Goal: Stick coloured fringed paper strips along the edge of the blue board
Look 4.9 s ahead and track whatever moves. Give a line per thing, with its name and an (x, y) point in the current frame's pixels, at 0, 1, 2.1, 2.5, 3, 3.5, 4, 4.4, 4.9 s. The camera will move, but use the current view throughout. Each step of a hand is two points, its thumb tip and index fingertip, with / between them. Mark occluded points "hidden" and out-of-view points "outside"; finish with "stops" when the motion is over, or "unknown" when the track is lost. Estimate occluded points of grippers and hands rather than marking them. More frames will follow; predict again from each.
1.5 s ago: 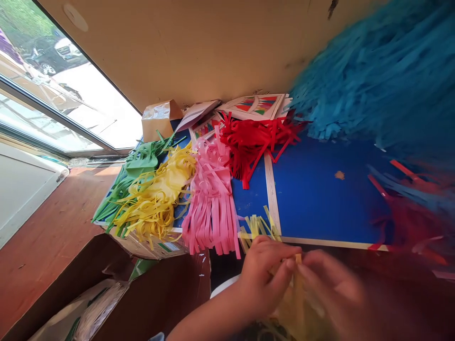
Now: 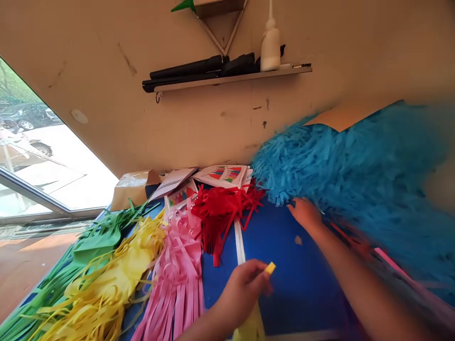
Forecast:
yellow paper tassel: (254, 320) (239, 306) (243, 308) (244, 308) (243, 311) (244, 313) (244, 312) (243, 308) (242, 312)
left hand: (273, 270)/(270, 278) (254, 251)/(250, 251) (251, 238)/(250, 246) (254, 241)/(254, 249) (256, 245)/(255, 253) stops
right hand: (290, 205)/(293, 203) (288, 208)/(287, 208) (250, 241)/(251, 233) (251, 240)/(255, 237) (253, 241)/(256, 240) (254, 242)/(258, 240) (254, 243)/(258, 235) (253, 240)/(256, 238) (252, 246)/(253, 243)

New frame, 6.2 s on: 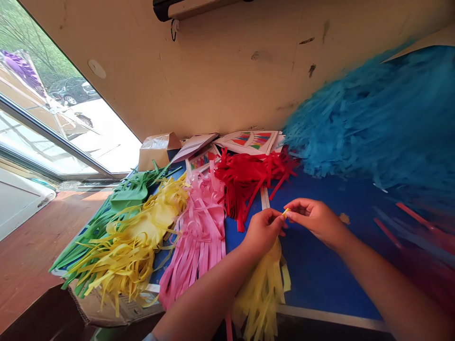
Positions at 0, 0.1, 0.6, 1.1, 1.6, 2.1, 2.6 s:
yellow paper tassel: (266, 275) (265, 275) (266, 275) (273, 270) (274, 266) (402, 190) outside
left hand: (285, 215)/(286, 222) (285, 215)/(286, 222) (286, 216)/(287, 222) (291, 220)/(289, 226) (291, 218)/(288, 224) (304, 236)/(300, 224) outside/(435, 281)
right hand: (284, 213)/(284, 210) (284, 214)/(284, 210) (288, 206)/(288, 210) (293, 202)/(293, 207) (294, 200)/(293, 203) outside unknown

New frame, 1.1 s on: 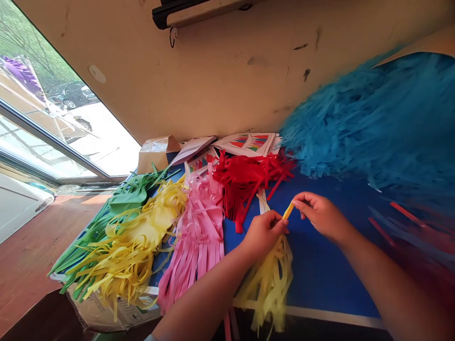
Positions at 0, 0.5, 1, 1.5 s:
yellow paper tassel: (270, 270) (271, 265) (390, 189) outside
left hand: (288, 220)/(285, 227) (288, 218)/(285, 224) (299, 235)/(296, 224) outside/(427, 277)
right hand: (289, 203)/(290, 207) (290, 201)/(289, 204) outside unknown

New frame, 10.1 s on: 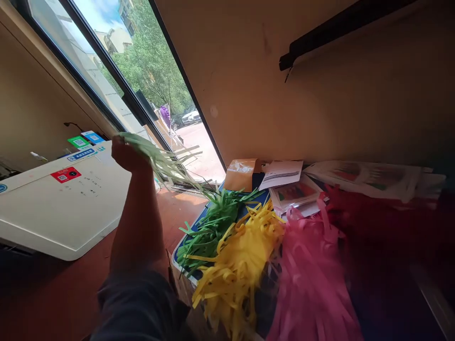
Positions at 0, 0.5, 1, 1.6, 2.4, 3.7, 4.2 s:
light green fringed paper sheet: (153, 156) (228, 206) (429, 338) outside hidden outside outside

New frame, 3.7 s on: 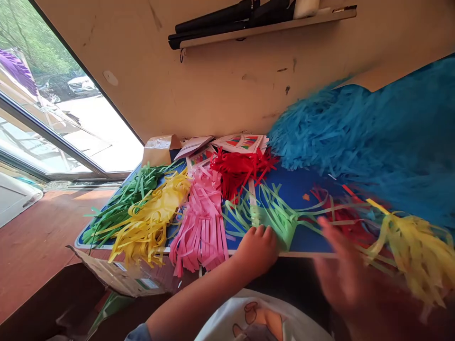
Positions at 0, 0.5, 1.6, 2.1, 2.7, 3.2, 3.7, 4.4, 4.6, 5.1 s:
light green fringed paper sheet: (279, 220) (277, 220) (285, 229) (272, 223) (274, 225) (276, 235) (274, 229) (274, 232) (274, 221) (279, 238)
left hand: (278, 250)/(275, 237) (276, 259)/(271, 230) (268, 265)/(269, 234) (260, 271)/(263, 244) (260, 273)/(259, 269) (271, 269)/(282, 270) (261, 237)/(281, 235) (191, 217)/(183, 197) (282, 264)/(290, 237) (271, 265)/(276, 241)
right hand: (311, 260)/(312, 230) (334, 242)/(352, 233) (291, 286)/(287, 261) (270, 244)/(273, 222) (274, 247)/(276, 224) (293, 254)/(278, 237) (292, 248)/(279, 239) (287, 249)/(274, 234) (283, 246)/(278, 231) (299, 259)/(285, 249)

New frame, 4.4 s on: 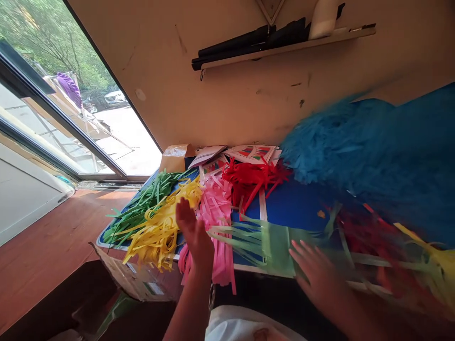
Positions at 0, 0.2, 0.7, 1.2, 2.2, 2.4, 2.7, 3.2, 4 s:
light green fringed paper sheet: (286, 248) (286, 237) (292, 257) (289, 260) (284, 249) (283, 249) (284, 248) (279, 247) (285, 246)
left hand: (204, 226)/(196, 206) (294, 286)/(304, 257) (282, 285)/(289, 260) (276, 281)/(282, 267) (266, 241)/(263, 242) (266, 241)/(263, 240) (265, 243)/(262, 239) (247, 227)/(254, 216) (304, 291)/(289, 248)
right hand: (300, 270)/(286, 251) (296, 266)/(290, 248) (314, 284)/(298, 270) (313, 284)/(297, 277) (304, 241)/(301, 242) (305, 241)/(302, 240) (305, 242)/(301, 239) (311, 238)/(302, 220) (312, 236)/(302, 224)

